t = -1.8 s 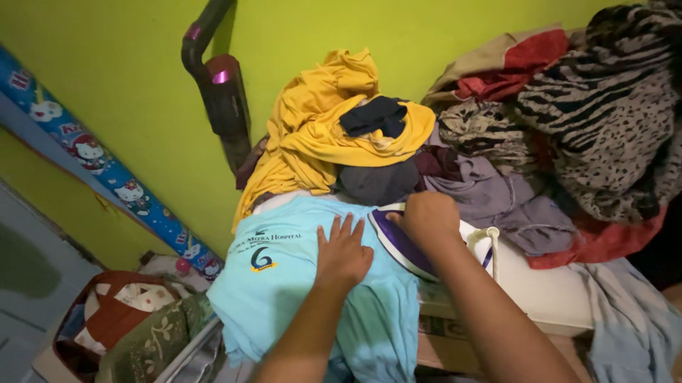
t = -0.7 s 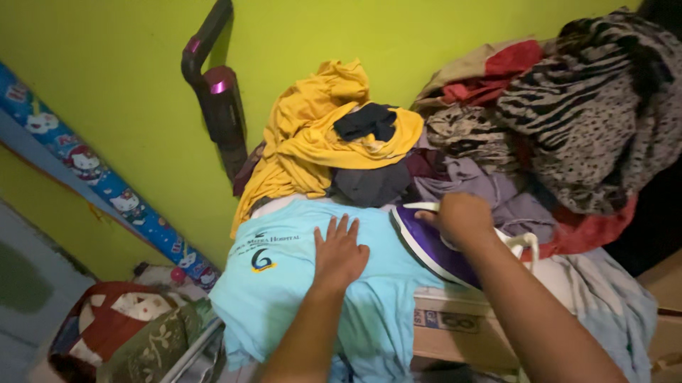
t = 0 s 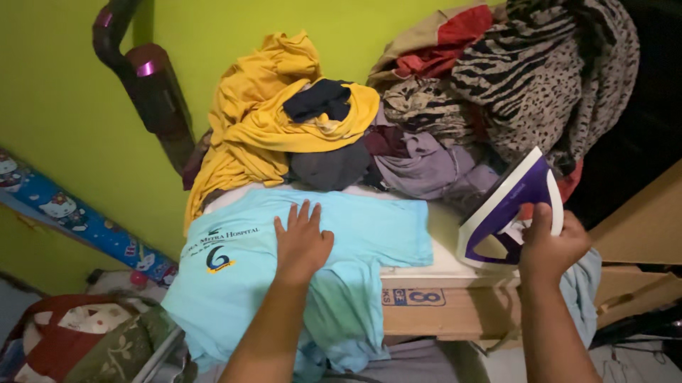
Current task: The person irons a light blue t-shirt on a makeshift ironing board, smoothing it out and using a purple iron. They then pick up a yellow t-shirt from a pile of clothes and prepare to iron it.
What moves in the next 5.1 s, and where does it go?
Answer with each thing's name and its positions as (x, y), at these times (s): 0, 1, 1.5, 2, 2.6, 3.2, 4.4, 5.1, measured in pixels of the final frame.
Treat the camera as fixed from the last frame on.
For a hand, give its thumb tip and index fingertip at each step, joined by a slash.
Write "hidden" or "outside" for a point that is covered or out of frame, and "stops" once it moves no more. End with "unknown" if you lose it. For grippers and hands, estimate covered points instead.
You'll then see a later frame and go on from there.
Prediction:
light blue t-shirt: (298, 279) (298, 279) (309, 285) (317, 296) (309, 293) (320, 292) (336, 275) (337, 280)
left hand: (323, 232)/(314, 205) (323, 233)/(313, 205) (360, 243)/(353, 213) (346, 270)/(345, 253) (317, 339)/(316, 330) (276, 256)/(247, 228) (292, 226)/(271, 197) (262, 248)/(241, 219)
right hand: (542, 203)/(534, 220) (552, 204)/(536, 216) (534, 255)/(545, 251) (383, 255)/(392, 237) (402, 216)/(409, 207) (362, 243)/(381, 218) (380, 215)/(414, 198) (390, 226)/(409, 195)

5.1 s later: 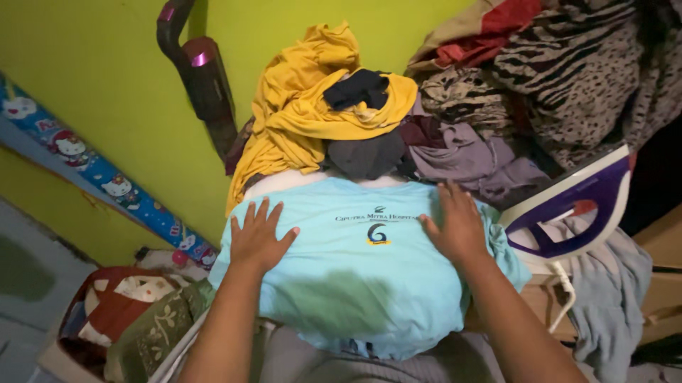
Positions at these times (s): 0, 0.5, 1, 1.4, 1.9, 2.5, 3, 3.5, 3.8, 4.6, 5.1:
purple and white iron: (570, 209) (573, 209) (583, 209) (427, 208) (337, 226) (328, 216) (329, 216) (326, 228) (322, 219) (325, 213) (325, 208)
left hand: (297, 232)/(278, 203) (295, 228)/(279, 204) (276, 213)/(273, 198) (258, 202)/(270, 193) (271, 207)/(270, 195) (271, 211)/(268, 198) stops
right hand: (424, 219)/(446, 189) (586, 227)/(619, 226) (605, 212)/(600, 209) (437, 198)/(454, 184) (317, 223)/(352, 201) (299, 206)/(336, 194) (299, 207)/(337, 195) (304, 224)/(337, 204) (299, 211)/(322, 184) (301, 203)/(322, 176) (300, 191)/(326, 170)

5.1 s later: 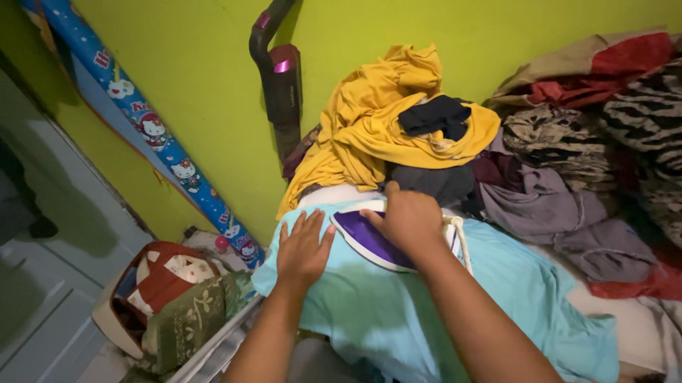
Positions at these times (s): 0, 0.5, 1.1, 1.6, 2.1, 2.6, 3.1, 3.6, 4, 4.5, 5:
purple and white iron: (386, 238) (386, 248) (385, 239) (383, 245) (385, 242) (385, 242) (385, 242) (385, 243) (386, 243) (386, 242) (395, 250)
right hand: (361, 215)/(392, 198) (361, 230)/(390, 208) (361, 216)/(390, 197) (361, 228)/(390, 206) (362, 222)/(393, 202) (363, 223)/(392, 202) (363, 224)/(391, 201) (362, 224)/(392, 203) (363, 224)/(392, 202) (362, 225)/(393, 204) (373, 234)/(403, 211)

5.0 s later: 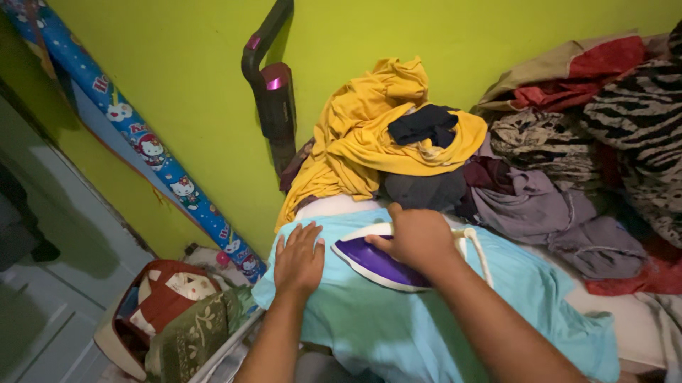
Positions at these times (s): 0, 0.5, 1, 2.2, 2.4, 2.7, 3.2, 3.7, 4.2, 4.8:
purple and white iron: (392, 259) (415, 251) (432, 261) (453, 260) (465, 297) (507, 305) (514, 297) (497, 279) (501, 278) (502, 272)
left hand: (322, 243)/(319, 227) (321, 250)/(319, 227) (338, 242)/(328, 216) (376, 256)/(361, 225) (374, 270)/(358, 230) (401, 260)/(382, 222) (407, 288)/(395, 239) (397, 278)/(381, 235) (393, 272)/(379, 234) (392, 273)/(379, 234)
right hand: (370, 243)/(398, 220) (390, 228)/(424, 216) (406, 234)/(443, 225) (427, 235)/(461, 236) (441, 272)/(477, 270) (486, 271)/(524, 274) (493, 257)/(531, 264) (478, 248)/(515, 251) (477, 248)/(519, 251) (476, 241)/(517, 248)

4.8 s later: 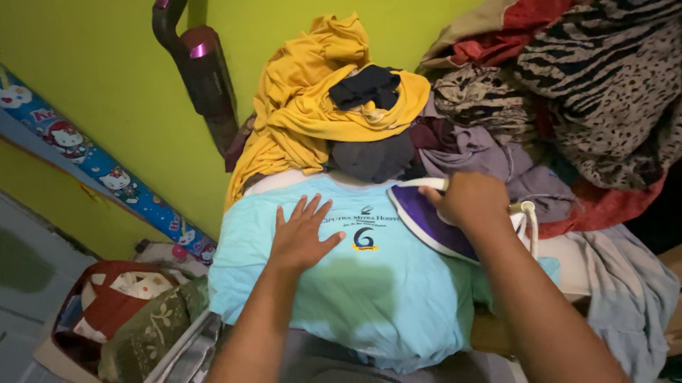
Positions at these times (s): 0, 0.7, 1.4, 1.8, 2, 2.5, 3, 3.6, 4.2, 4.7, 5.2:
purple and white iron: (443, 221) (441, 226) (402, 265) (412, 243) (415, 252) (448, 220) outside outside (674, 225) stops
left hand: (343, 237)/(328, 201) (342, 239)/(326, 202) (337, 231)/(326, 200) (338, 232)/(325, 201) (339, 233)/(326, 202) (339, 231)/(328, 200) (334, 229)/(325, 195) (331, 231)/(322, 197) (336, 236)/(325, 203) (285, 224)/(263, 195) (254, 235)/(249, 227)
right hand: (418, 195)/(456, 197) (422, 212)/(456, 201) (409, 247)/(441, 226) (413, 229)/(451, 216) (422, 238)/(456, 223) (419, 199)/(457, 195) (662, 231)/(665, 229) (676, 241)/(678, 240) (660, 247)/(677, 245) (579, 287)/(606, 285) (457, 247)/(465, 230)

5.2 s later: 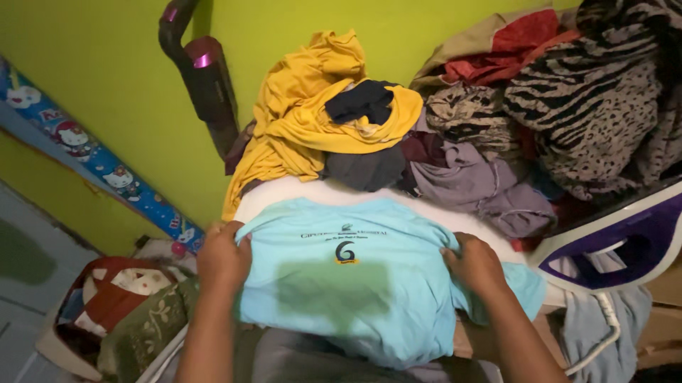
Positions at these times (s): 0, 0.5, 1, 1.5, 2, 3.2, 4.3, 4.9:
light blue t-shirt: (352, 279) (363, 278) (370, 283) (380, 281) (389, 270) (375, 261) (372, 266) (366, 265)
left hand: (248, 236)/(244, 228) (207, 228)/(203, 219) (185, 233)/(177, 222) (176, 245)/(171, 233) (231, 189)/(220, 184) (331, 220)/(319, 190) (374, 254)/(369, 221) (308, 231)/(303, 204)
right hand: (444, 252)/(453, 235) (520, 240)/(522, 226) (553, 233)/(557, 214) (607, 226)/(623, 244) (579, 210)/(585, 211) (440, 222)/(455, 211) (412, 215)/(427, 210) (426, 243)/(448, 217)

